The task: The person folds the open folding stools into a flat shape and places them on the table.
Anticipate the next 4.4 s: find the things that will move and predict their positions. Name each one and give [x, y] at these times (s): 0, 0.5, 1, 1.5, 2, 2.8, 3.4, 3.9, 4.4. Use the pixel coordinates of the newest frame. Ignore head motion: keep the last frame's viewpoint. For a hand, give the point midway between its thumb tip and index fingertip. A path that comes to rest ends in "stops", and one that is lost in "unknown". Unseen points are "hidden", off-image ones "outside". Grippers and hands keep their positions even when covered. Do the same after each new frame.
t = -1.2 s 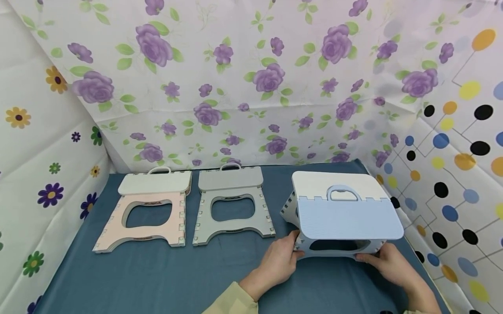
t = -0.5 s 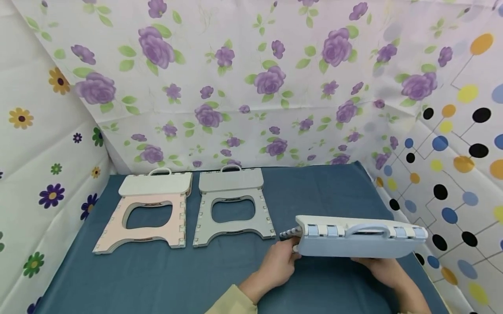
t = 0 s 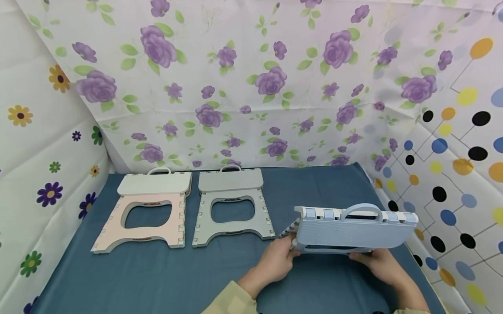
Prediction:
light blue folding stool: [349, 232] [345, 226] [345, 225] [345, 226] [344, 225] [344, 222] [339, 216] [331, 208] [315, 203]
left hand: [298, 244] [297, 239] [297, 240] [289, 231] [289, 230] [288, 233] [286, 231] stops
right hand: [344, 243] [343, 240] [345, 244] [353, 237] [350, 237] [349, 236] [347, 236] [349, 234] [348, 228]

